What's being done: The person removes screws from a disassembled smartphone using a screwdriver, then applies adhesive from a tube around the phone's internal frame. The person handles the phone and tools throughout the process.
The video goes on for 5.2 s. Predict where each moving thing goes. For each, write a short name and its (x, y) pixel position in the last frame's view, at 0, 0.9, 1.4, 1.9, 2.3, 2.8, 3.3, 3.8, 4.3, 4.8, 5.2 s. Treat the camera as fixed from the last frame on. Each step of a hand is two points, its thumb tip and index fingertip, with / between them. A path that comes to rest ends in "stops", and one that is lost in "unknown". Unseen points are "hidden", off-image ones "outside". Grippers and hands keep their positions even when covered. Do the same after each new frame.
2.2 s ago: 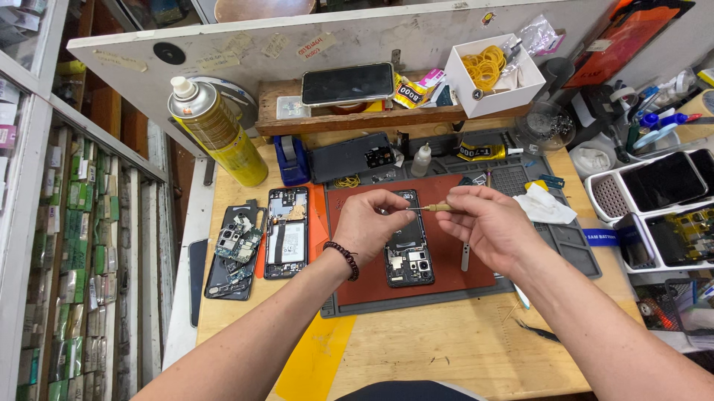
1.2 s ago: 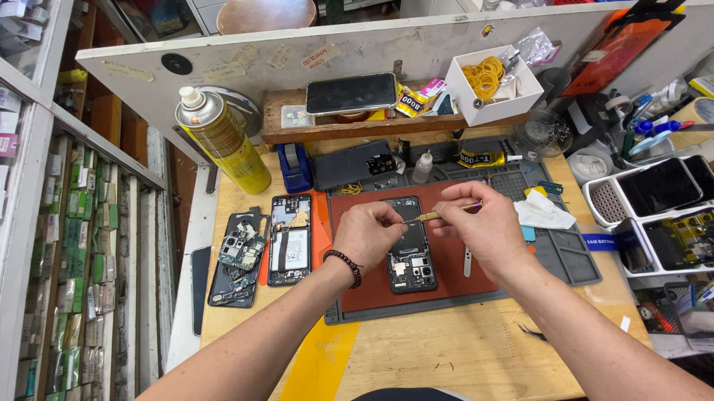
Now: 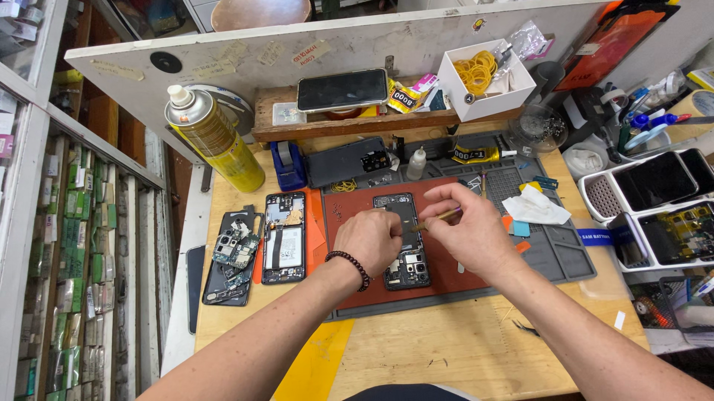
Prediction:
gold precision screwdriver: (437, 217) (446, 214) (440, 217) (438, 214) (438, 214) (439, 213) (439, 214) (437, 187) (411, 187) hidden hidden
left hand: (394, 235)/(396, 238) (408, 227)/(405, 225) (408, 234)/(405, 232) (404, 233)/(402, 232) (402, 232)/(399, 231) (403, 231)/(399, 230) (402, 231)/(400, 229) (393, 224)/(389, 204) (394, 241)/(393, 210) stops
right hand: (429, 221)/(428, 199) (446, 209)/(447, 194) (438, 218)/(435, 198) (438, 216)/(435, 194) (438, 213)/(436, 195) (438, 211)/(436, 194) (435, 211)/(434, 193) (426, 192)/(425, 176) (410, 188)/(406, 173) (395, 185)/(393, 172) (392, 183)/(394, 170)

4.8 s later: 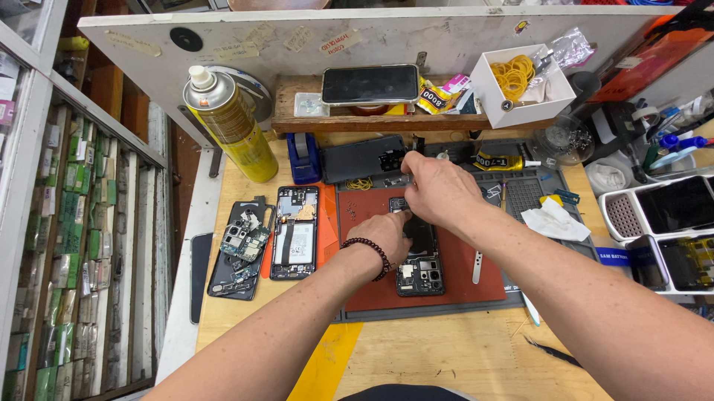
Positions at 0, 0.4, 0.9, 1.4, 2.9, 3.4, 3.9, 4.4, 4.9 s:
black smartphone with exposed internals: (417, 246) (417, 246) (417, 246) (417, 246) (423, 229) (436, 211) (433, 203) (425, 211) (433, 207)
left hand: (407, 243)/(408, 214) (405, 245)/(407, 212) (404, 246)/(406, 214) (403, 242)/(407, 213) (404, 216)/(405, 219) (416, 180)/(425, 181) (412, 170)/(431, 174) (424, 176)/(435, 180) (429, 169)/(443, 173)
right hand: (413, 187)/(411, 173) (410, 185)/(412, 172) (413, 184)/(413, 172) (410, 190)/(413, 181) (460, 247)/(437, 216) (445, 199)/(435, 205) (452, 208)/(457, 180) (447, 215)/(449, 186) (455, 210)/(453, 181)

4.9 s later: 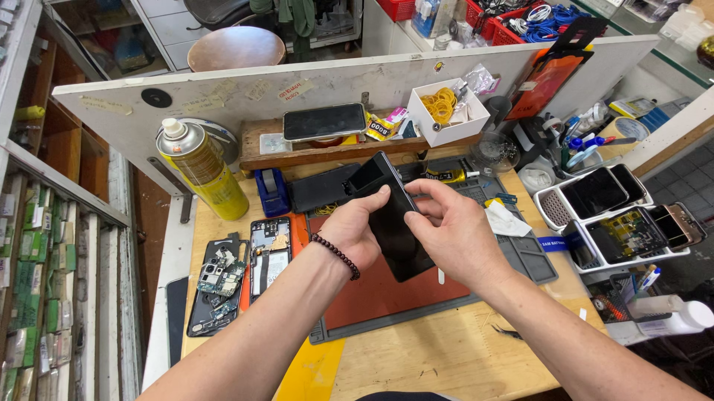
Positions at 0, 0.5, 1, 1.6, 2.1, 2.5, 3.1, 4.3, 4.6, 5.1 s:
black smartphone with exposed internals: (392, 218) (388, 218) (385, 220) (394, 216) (387, 218) (393, 231) (393, 250) stops
left hand: (385, 187)/(398, 189) (380, 188)/(393, 187) (378, 191)/(389, 192) (374, 213)/(381, 197) (403, 208)/(393, 206) (373, 205)/(398, 215) (388, 242)/(395, 239) (401, 267)/(376, 225) (398, 268)/(377, 226) (403, 274)/(376, 219)
right hand: (409, 216)/(404, 193) (401, 216)/(399, 193) (401, 219)/(399, 196) (411, 220)/(420, 189) (389, 233)/(393, 212) (412, 223)/(405, 226) (411, 243)/(405, 247) (460, 228)/(457, 235) (474, 224)/(472, 228) (460, 180)/(458, 182)

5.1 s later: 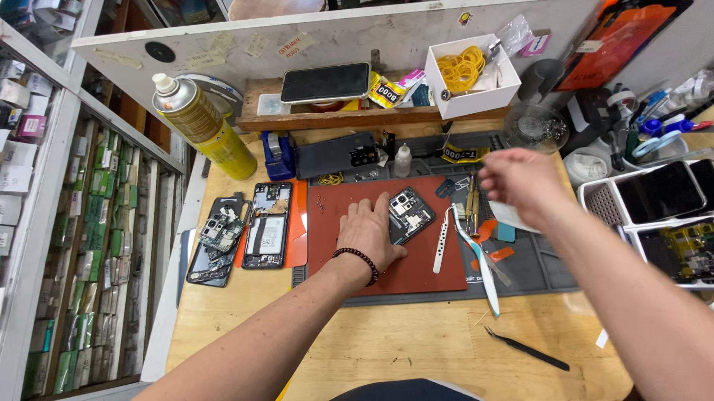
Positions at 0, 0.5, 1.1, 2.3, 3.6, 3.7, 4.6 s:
left hand: (403, 256)/(382, 194) (389, 223)/(395, 213) (383, 217)/(385, 202) (346, 255)/(340, 234) (357, 246)/(350, 244) (360, 248)/(352, 246) (359, 248)/(358, 254)
right hand: (486, 160)/(484, 162) (435, 220)/(436, 211) (435, 242)/(450, 210) (410, 257)/(403, 216) (379, 262)/(374, 235) (380, 261)/(373, 234) (490, 167)/(489, 148)

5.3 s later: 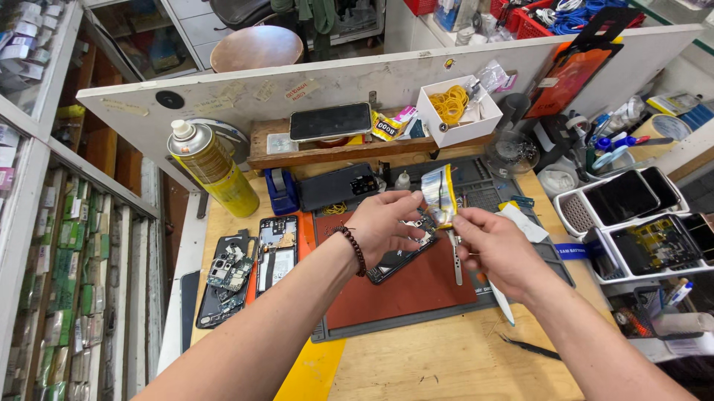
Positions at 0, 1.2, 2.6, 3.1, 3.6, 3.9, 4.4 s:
yellow and black adhesive tube: (440, 196) (511, 208) (475, 217) (460, 227) (429, 244) (418, 246) (417, 237)
left hand: (417, 196)/(419, 199) (497, 200)/(482, 200) (461, 192)/(458, 190) (457, 228)/(461, 228) (426, 226)/(423, 220) (421, 231)/(419, 235) (420, 224)/(417, 232)
right hand: (457, 221)/(445, 223) (497, 235)/(488, 236) (478, 224)/(473, 239) (466, 226)/(462, 220) (445, 228)/(435, 213) (429, 232)/(423, 231) (428, 224)/(429, 224)

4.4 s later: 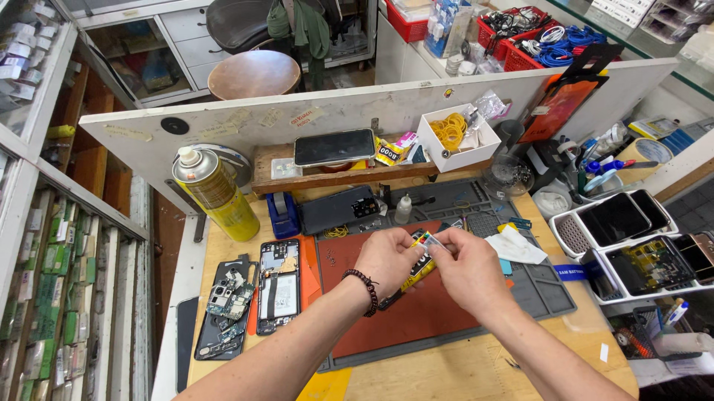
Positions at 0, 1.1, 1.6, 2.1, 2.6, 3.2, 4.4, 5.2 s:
yellow and black adhesive tube: (422, 261) (415, 265) (427, 263) (418, 279) (413, 266) (410, 261) (405, 244) (453, 265)
left hand: (424, 247)/(419, 255) (422, 251)/(411, 255) (399, 255)/(401, 257) (394, 270)/(394, 280) (386, 258)/(389, 262) (376, 249)/(384, 251) (379, 219)/(382, 228) (360, 238)/(361, 241)
right hand: (430, 247)/(431, 247) (420, 266)/(421, 266) (429, 264)/(421, 260) (420, 276)/(413, 274) (411, 264)/(407, 261) (404, 256)/(397, 257) (406, 242)/(401, 241) (447, 271)/(447, 266)

